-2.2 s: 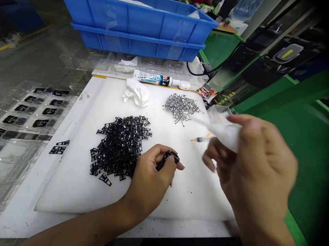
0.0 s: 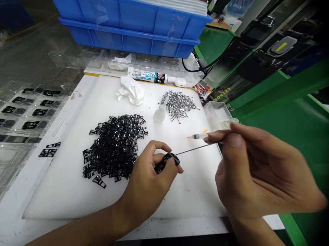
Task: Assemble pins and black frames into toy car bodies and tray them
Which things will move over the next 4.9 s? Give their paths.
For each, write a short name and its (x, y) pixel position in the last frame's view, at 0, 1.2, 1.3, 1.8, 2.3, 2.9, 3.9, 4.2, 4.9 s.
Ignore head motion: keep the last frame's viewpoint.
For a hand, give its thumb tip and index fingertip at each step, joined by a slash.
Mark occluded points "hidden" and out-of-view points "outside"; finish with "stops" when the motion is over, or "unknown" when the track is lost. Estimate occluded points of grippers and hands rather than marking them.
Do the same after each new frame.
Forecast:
dark blue toy car body: (168, 161) (167, 162) (167, 163) (168, 166) (169, 167) (168, 167) (171, 168) (173, 169) (182, 169)
thin metal rod: (202, 147) hidden hidden hidden hidden (270, 165) hidden hidden hidden
clear syringe with orange tip: (202, 136) (202, 136) (202, 136) (202, 136) (202, 136) (202, 136) (202, 136) (253, 127) (225, 148)
left hand: (177, 157)/(171, 154) (178, 156)/(171, 156) (178, 157)/(171, 156) (184, 160)/(171, 158) (184, 161)/(172, 159) (185, 162)/(172, 158) (179, 154)/(172, 154) (173, 155)/(179, 148) (177, 159)/(179, 145)
right hand: (225, 135)/(236, 123) outside outside (287, 160)/(296, 160) (272, 169)/(280, 173) (292, 176)/(309, 172) (238, 140)/(240, 126) (264, 121)/(258, 113) (245, 128)/(230, 140)

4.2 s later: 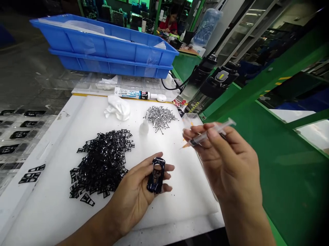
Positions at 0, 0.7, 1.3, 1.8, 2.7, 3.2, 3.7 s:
dark blue toy car body: (156, 176) (163, 175) (163, 175) (162, 175) (161, 173) (160, 170) (160, 170)
clear syringe with orange tip: (210, 133) (194, 151) (192, 152) (194, 153) (196, 161) (206, 135) (199, 159)
left hand: (155, 163)/(161, 156) (158, 166)/(161, 154) (158, 164)/(161, 153) (157, 165)/(160, 153) (158, 165)/(159, 153) (156, 162)/(157, 149) (157, 163)/(158, 148)
right hand: (207, 130)/(204, 125) (200, 135)/(189, 145) (197, 136)/(188, 149) (198, 137)/(189, 149) (200, 143)/(196, 157) (214, 118)/(195, 128) (206, 138)/(191, 150)

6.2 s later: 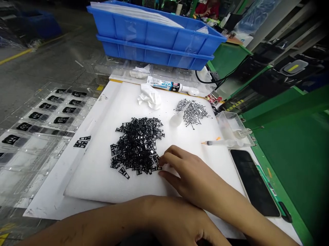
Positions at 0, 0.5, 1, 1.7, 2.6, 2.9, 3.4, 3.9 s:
dark blue toy car body: hidden hidden (203, 171) (200, 165) (219, 179) (221, 184) (220, 196) (216, 188)
black plastic window frame: hidden (160, 170) (238, 166) (204, 163) (214, 177) (220, 182) (221, 193) (217, 187)
right hand: (165, 172)/(160, 170) (164, 172)/(162, 172) (250, 180)/(256, 171) (216, 185)/(205, 169) (222, 181)/(224, 172) (228, 188)/(236, 181) (227, 200)/(227, 206) (225, 197)/(226, 193)

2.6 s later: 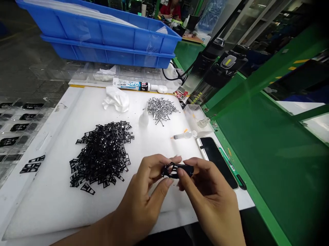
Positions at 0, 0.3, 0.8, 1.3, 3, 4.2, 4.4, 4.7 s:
dark blue toy car body: (178, 171) (181, 175) (183, 187) (178, 180) hidden hidden hidden hidden
black plastic window frame: (174, 170) (179, 174) (184, 183) (179, 178) hidden hidden hidden hidden
small silver pin: hidden hidden hidden hidden hidden (165, 130) (160, 137) (155, 146)
left hand: (172, 180)/(170, 160) (173, 188)/(177, 180) (175, 200)/(180, 199) (173, 189)/(171, 192) outside (154, 148)/(158, 141) (151, 148)/(161, 145) (149, 149)/(151, 139)
right hand: (181, 173)/(184, 162) (189, 177)/(192, 169) (192, 187)/(190, 193) (189, 185)/(187, 182) (225, 122)/(219, 124) (175, 133)/(171, 127) (164, 141)/(160, 139) (162, 143)/(162, 143)

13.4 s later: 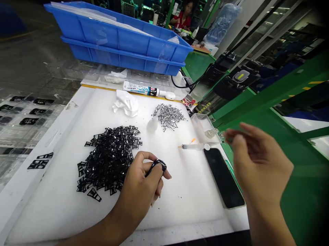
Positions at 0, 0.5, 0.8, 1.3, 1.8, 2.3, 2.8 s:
dark blue toy car body: (156, 167) (158, 169) (165, 171) (171, 173) stops
clear syringe with orange tip: (195, 146) (231, 132) (215, 148) (202, 151) (201, 154) (203, 155) (204, 159)
left hand: (163, 162)/(156, 162) (164, 159)/(159, 159) (164, 159)/(169, 150) stops
right hand: (225, 136)/(232, 123) (238, 119)/(220, 117) (229, 128)/(216, 141) (212, 133)/(203, 146) (215, 134)/(204, 148) (214, 136)/(204, 148) (214, 139)/(209, 153)

